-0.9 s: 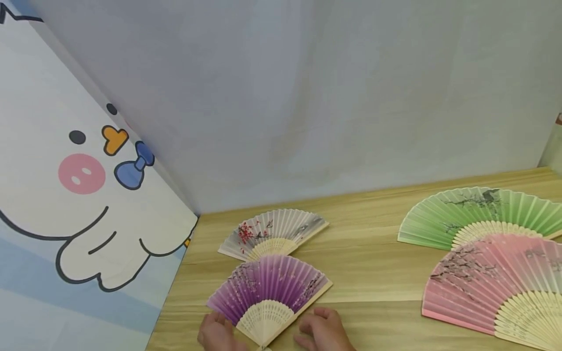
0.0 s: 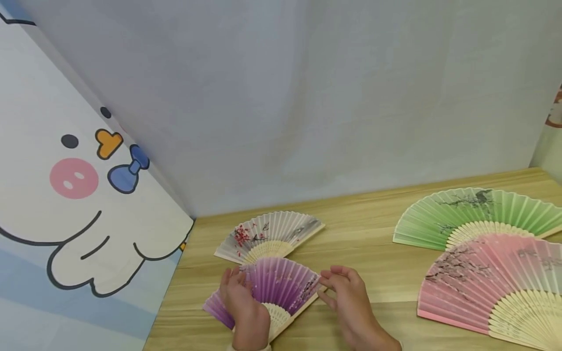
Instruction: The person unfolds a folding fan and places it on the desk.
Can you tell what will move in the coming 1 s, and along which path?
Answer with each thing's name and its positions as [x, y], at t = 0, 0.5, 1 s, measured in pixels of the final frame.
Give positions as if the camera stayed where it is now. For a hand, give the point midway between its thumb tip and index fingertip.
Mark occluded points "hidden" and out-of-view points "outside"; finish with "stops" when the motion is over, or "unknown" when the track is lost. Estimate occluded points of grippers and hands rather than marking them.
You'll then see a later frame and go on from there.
left hand: [234, 265] [250, 250] unknown
right hand: [324, 265] [340, 246] unknown

